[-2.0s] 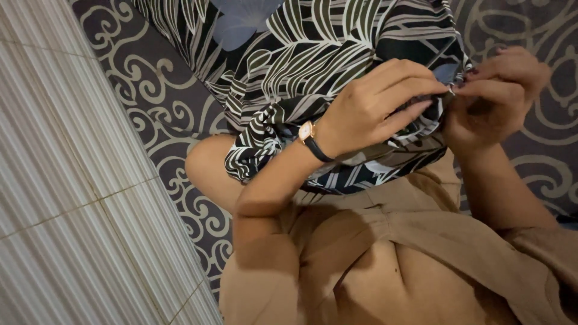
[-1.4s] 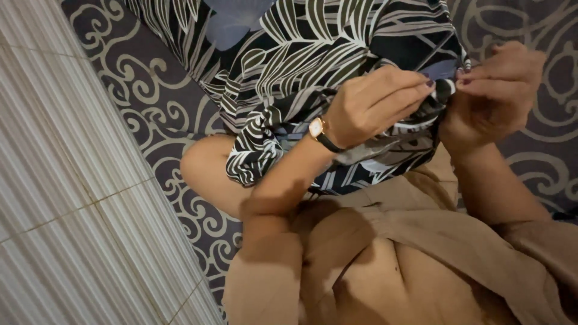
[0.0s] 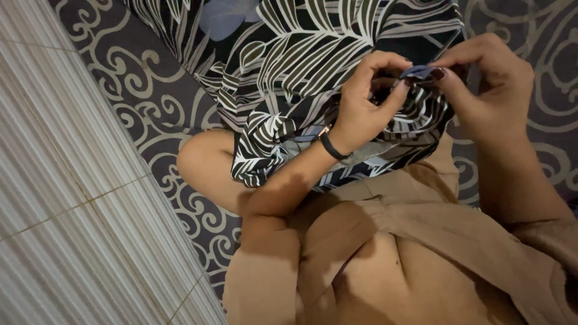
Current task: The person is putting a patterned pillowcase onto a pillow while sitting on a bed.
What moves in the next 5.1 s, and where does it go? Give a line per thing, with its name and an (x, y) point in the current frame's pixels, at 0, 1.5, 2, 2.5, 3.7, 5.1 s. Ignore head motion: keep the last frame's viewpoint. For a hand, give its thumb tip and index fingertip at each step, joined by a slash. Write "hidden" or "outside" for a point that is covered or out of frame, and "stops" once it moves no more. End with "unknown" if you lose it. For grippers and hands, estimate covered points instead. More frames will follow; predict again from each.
left hand: (405, 83)/(405, 65) (420, 84)/(429, 80) (414, 90)/(395, 74) (414, 87)/(393, 75) (415, 86)/(412, 53) (405, 86)/(401, 65)
right hand: (436, 69)/(439, 65) (452, 67)/(486, 61) (450, 71)/(476, 73) (449, 81)/(453, 76) (438, 66)/(446, 71) (425, 71)/(436, 74)

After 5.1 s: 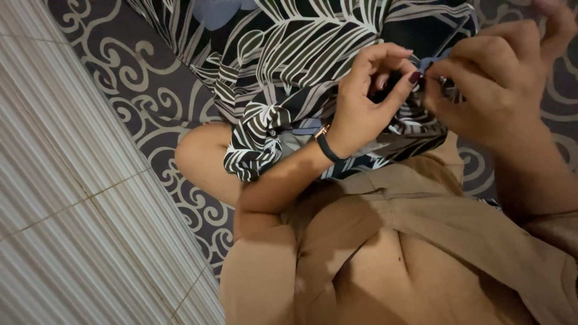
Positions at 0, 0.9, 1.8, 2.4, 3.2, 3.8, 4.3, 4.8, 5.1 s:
pillow in black leaf-patterned pillowcase: (303, 48) (304, 47) (307, 47) (307, 47) (329, 42) (332, 47) (334, 51) (319, 53) (335, 29)
left hand: (410, 76)/(406, 54) (437, 82)/(455, 58) (445, 102)/(447, 79) (440, 82)/(453, 76) (390, 93)/(385, 52) (334, 270)/(325, 224) (374, 124)/(355, 78) (265, 0)/outside (193, 8)/(158, 18)
right hand: (431, 59)/(442, 62) (481, 51)/(486, 50) (488, 76)/(487, 67) (473, 70)/(480, 62) (574, 19)/(560, 14) unknown

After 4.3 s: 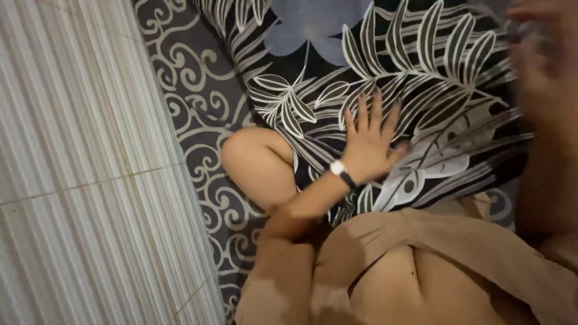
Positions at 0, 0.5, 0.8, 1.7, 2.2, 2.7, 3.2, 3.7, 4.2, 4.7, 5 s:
pillow in black leaf-patterned pillowcase: (379, 77) (363, 77) (375, 63) outside (373, 6) outside (346, 9) (342, 1) stops
left hand: (412, 142)/(398, 100) (334, 23)/(325, 9) (259, 29)/(226, 33) (331, 48)/(331, 56) (319, 72)/(318, 94) (241, 51)/(241, 52) (203, 57)/(191, 37) (271, 46)/(255, 16) (237, 71)/(211, 61) (283, 77)/(278, 48) (323, 87)/(328, 62)
right hand: (526, 32)/(512, 13) (409, 130)/(390, 113) (419, 124)/(412, 89) unknown

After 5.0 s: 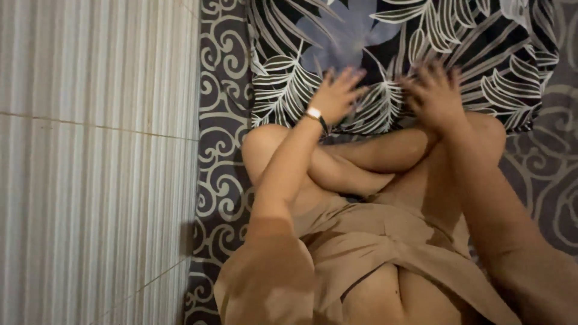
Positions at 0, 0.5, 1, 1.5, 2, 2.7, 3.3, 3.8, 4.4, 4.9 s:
pillow in black leaf-patterned pillowcase: (396, 43) (396, 43) (387, 41) (382, 62) (395, 49) stops
left hand: (359, 107)/(370, 87) (335, 87)/(337, 60) (316, 97)/(328, 58) (334, 58)/(329, 31) (327, 54)/(319, 27) (334, 53)/(329, 26) (314, 83)/(311, 57) (336, 98)/(334, 71) (338, 120)/(366, 86) (346, 117)/(366, 92)
right hand: (406, 99)/(398, 76) (411, 93)/(407, 69) (460, 72)/(481, 43) (427, 68)/(428, 38) (382, 60)/(378, 45) unknown

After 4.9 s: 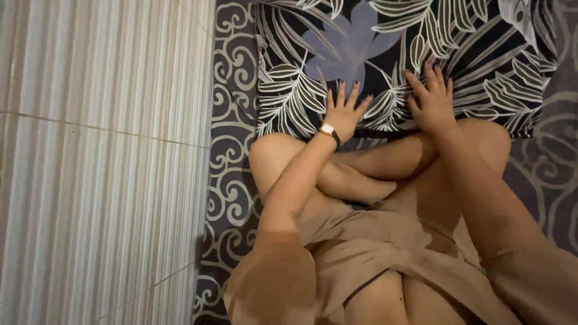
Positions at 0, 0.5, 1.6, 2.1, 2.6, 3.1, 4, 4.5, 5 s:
left hand: (351, 121)/(371, 97) (303, 87)/(309, 69) (333, 104)/(319, 79) (368, 113)/(371, 86) (375, 110)/(387, 85) (319, 50)/(313, 21) (368, 63)/(364, 36) (337, 53)/(329, 26) (290, 45)/(272, 30)
right hand: (409, 98)/(406, 71) (424, 94)/(427, 71) (422, 95)/(422, 70) (423, 96)/(423, 70) (386, 97)/(384, 75) (482, 32)/(494, 8) (503, 37)/(524, 19) (430, 52)/(431, 28) (373, 99)/(356, 88)

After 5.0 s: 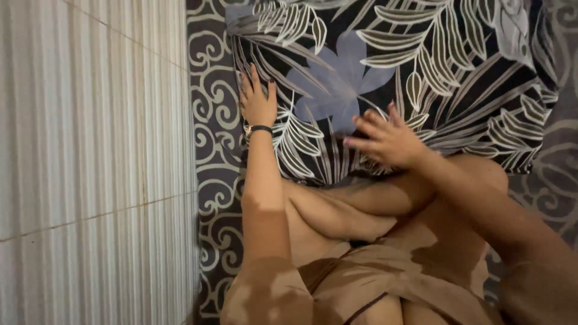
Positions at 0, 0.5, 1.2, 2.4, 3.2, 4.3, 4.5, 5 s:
pillow in black leaf-patterned pillowcase: (390, 81) (390, 81) (390, 81) (397, 104) (396, 112) (389, 97) stops
left hand: (272, 83)/(251, 68) (289, 99)/(270, 82) (333, 136)/(329, 108) (243, 126)/(227, 112) (286, 105)/(271, 90) (305, 102)/(300, 83) (289, 101)/(272, 85) (295, 98)/(278, 83)
right hand: (365, 144)/(347, 137) (427, 110)/(433, 84) (420, 145)/(416, 119) (545, 72)/outside (481, 105)/(509, 80) (395, 151)/(391, 126) (381, 180)/(350, 177) (454, 75)/(466, 45)

